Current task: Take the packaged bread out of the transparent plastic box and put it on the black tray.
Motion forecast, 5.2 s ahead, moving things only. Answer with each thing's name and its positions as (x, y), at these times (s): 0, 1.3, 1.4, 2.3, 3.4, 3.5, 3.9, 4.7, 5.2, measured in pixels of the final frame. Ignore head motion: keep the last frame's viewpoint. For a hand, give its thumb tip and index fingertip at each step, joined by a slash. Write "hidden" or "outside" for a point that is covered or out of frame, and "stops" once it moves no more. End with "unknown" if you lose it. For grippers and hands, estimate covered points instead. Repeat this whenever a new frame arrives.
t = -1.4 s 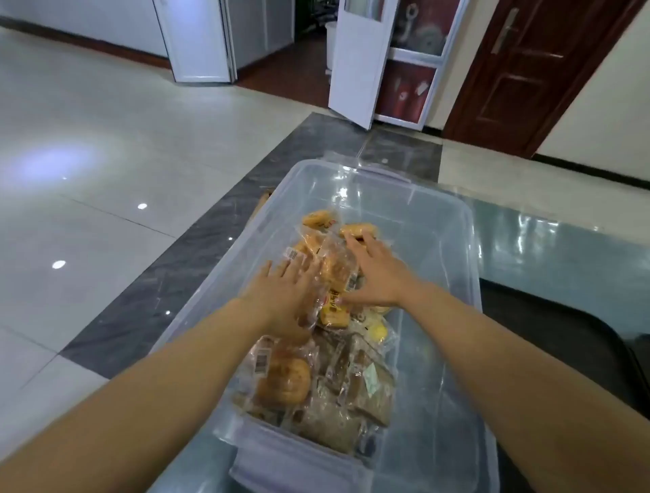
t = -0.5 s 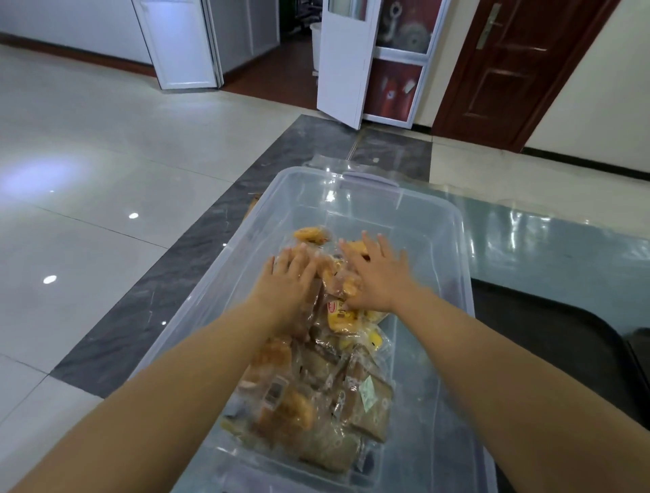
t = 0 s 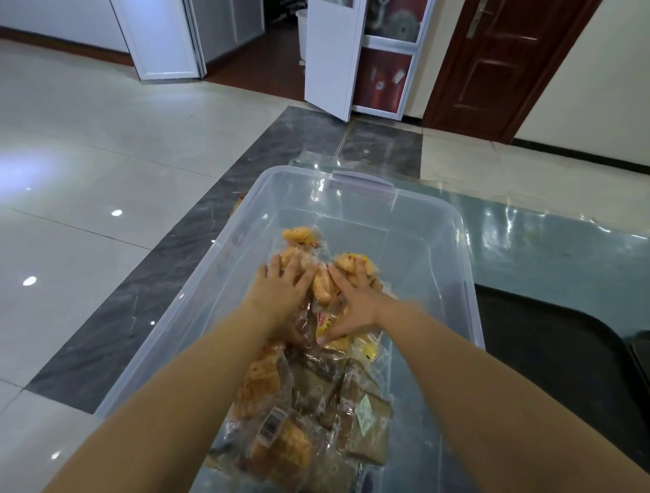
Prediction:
bunch of wrapped golden buns: (290, 272) (289, 265) (286, 251) (646, 415) outside stops
bunch of wrapped golden buns: (341, 276) (338, 279) (342, 269) outside outside stops
bunch of yellow-label bun packets: (333, 330) (333, 330) (333, 330) (333, 330) (333, 330) (333, 330) (333, 330) (333, 330) (337, 298)
left hand: (310, 341)/(314, 259) (310, 297)/(309, 256) (311, 297)/(309, 249) outside outside/(622, 464) outside (583, 443)/(557, 353) (317, 323)/(322, 263) (314, 323)/(316, 260)
right hand: (322, 343)/(330, 264) (348, 297)/(341, 268) (352, 291)/(344, 256) outside outside outside (642, 439)/(635, 329) (351, 333)/(369, 258) (327, 326)/(340, 261)

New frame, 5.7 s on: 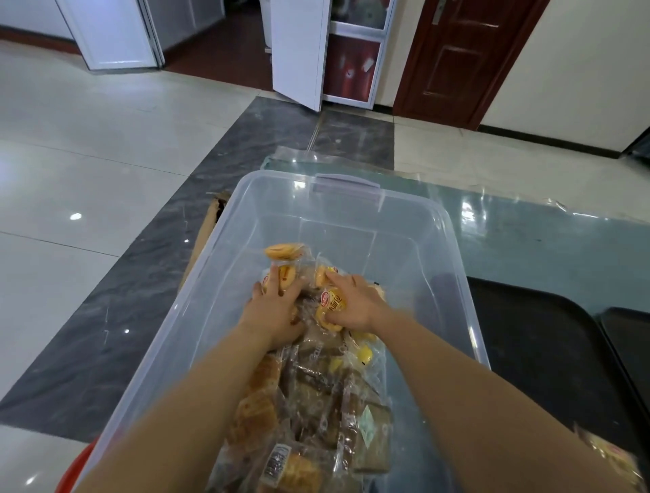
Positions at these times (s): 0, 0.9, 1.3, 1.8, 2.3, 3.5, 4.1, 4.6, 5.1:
bunch of yellow-label bun packets: (282, 274) (338, 223) (610, 272) (532, 446) (496, 477) stops
bunch of yellow-label bun packets: (331, 300) (406, 271) outside (627, 490) (605, 455) stops
bunch of barcoded bun packets: (267, 435) (267, 435) (267, 435) (267, 435) (267, 435) (267, 435) (267, 435) (280, 426) (295, 420)
left hand: (304, 320)/(304, 274) (330, 266)/(372, 219) (645, 341)/outside outside/(601, 463) outside/(566, 465) outside/(417, 405) (282, 446)/(293, 351) (287, 472)/(284, 358) (275, 402)/(304, 366)
right hand: (323, 315)/(327, 268) (399, 284)/(399, 213) outside outside outside/(622, 486) outside/(570, 368) (379, 429)/(394, 332) (370, 434)/(383, 333) (375, 427)/(384, 331)

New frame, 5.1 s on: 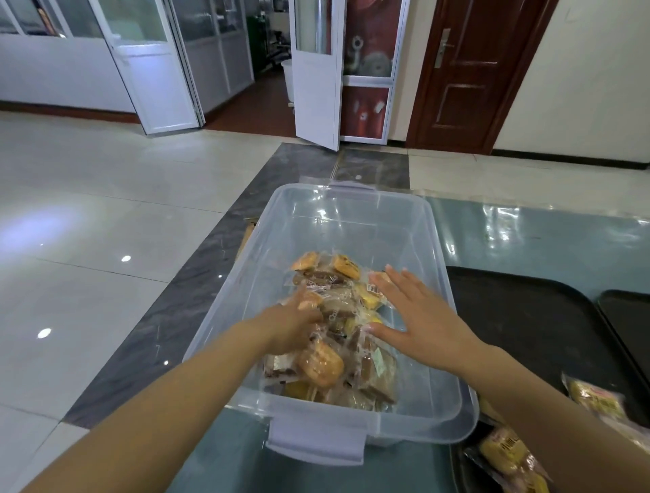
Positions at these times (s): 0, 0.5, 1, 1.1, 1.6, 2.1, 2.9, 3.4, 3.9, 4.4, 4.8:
bunch of barcoded bun packets: (317, 351) (330, 319) (325, 310) (326, 309) (321, 260) (328, 273) (329, 278) (324, 250) (402, 201) (595, 345) (557, 454)
bunch of wrapped golden buns: (350, 271) (350, 271) (350, 271) (350, 271) (357, 270) (355, 270) (356, 275) (352, 245) (442, 197) (643, 345) (632, 457)
left hand: (302, 338)/(323, 317) (335, 305)/(317, 281) (330, 325)/(326, 277) (331, 322)/(328, 277) (325, 271)/(316, 228) (338, 295)/(329, 245) (342, 288)/(328, 257) (336, 268)/(330, 230) (431, 247)/(422, 171) (632, 404)/(628, 323) outside/(568, 416)
right hand: (366, 324)/(372, 269) (358, 286)/(364, 250) (359, 285)/(366, 254) (360, 279)/(369, 249) (349, 253)/(366, 240) (337, 259)/(355, 257) (347, 269)/(356, 263) (349, 245)/(355, 232) (442, 207)/(451, 171) outside (631, 492)/(626, 431)

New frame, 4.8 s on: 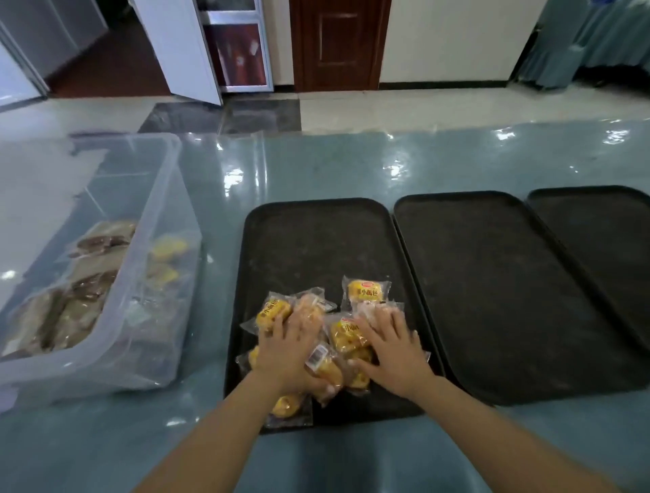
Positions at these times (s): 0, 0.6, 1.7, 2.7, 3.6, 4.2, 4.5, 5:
bunch of barcoded bun packets: (315, 346) (305, 309) stops
bunch of wrapped golden buns: (361, 330) (358, 311) stops
bunch of brown bread packets: (76, 280) (76, 280) hidden (60, 289) (92, 264) (109, 264) (94, 263) (89, 272)
left hand: (332, 385)/(317, 312) (332, 371)/(313, 300) (82, 287)/(94, 234) (20, 343)/(76, 262) (97, 282)/(106, 227) (116, 284)/(124, 235) (103, 277)/(115, 235) (96, 303)/(111, 240)
right hand: (349, 358)/(357, 311) (352, 362)/(351, 300) (118, 267)/(107, 196) (64, 266)/(75, 218) (101, 231)/(112, 193) (96, 229)/(107, 192) (95, 247)/(113, 210) (88, 334)/(121, 265)

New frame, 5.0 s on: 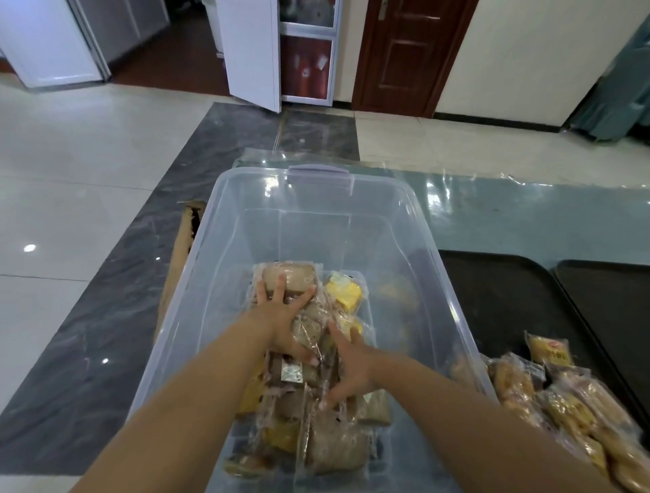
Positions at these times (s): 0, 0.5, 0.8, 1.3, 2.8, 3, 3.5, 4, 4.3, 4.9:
bunch of brown bread packets: (292, 320) (291, 314) (293, 306) (303, 271) outside outside outside outside outside hidden
brown bread packet with diamond label: (366, 391) (359, 368) (350, 318) (413, 261) outside outside outside outside outside hidden
left hand: (314, 363)/(313, 285) (311, 335)/(317, 293) (304, 317)/(305, 304) (297, 300)/(305, 254) outside outside outside outside outside (343, 386)/(331, 307)
right hand: (324, 407)/(330, 318) (346, 365)/(335, 314) (355, 327)/(334, 272) (395, 293)/(386, 219) outside outside outside outside outside (391, 348)/(379, 277)

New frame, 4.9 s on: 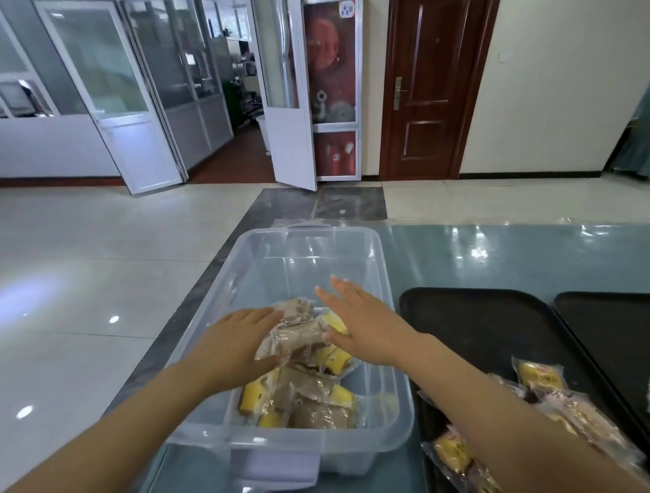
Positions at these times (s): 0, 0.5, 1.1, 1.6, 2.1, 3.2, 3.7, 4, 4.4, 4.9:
bunch of brown bread packets: (292, 330) (299, 322) (306, 328) (299, 329) (299, 329) (292, 336) (288, 335) (286, 331) (287, 336) (287, 338)
bunch of brown bread slices in wrappers: (313, 405) (313, 405) (313, 405) (313, 405) (313, 405) (300, 416) (301, 411) (312, 405) (318, 414) (317, 414)
left hand: (290, 354)/(288, 305) (300, 341)/(301, 305) (309, 350)/(313, 309) (303, 347)/(302, 303) (306, 343)/(297, 322) (283, 341)/(288, 322) (279, 338)/(284, 321) (281, 330)/(281, 320) (279, 339)/(279, 329) (278, 340)/(280, 328)
right hand: (323, 329)/(316, 283) (329, 314)/(326, 278) (327, 311)/(324, 281) (325, 310)/(324, 281) (327, 312)/(325, 283) (320, 431)/(263, 396) (279, 403)/(267, 398) (301, 384)/(279, 380) (312, 432)/(291, 365) (317, 393)/(301, 380)

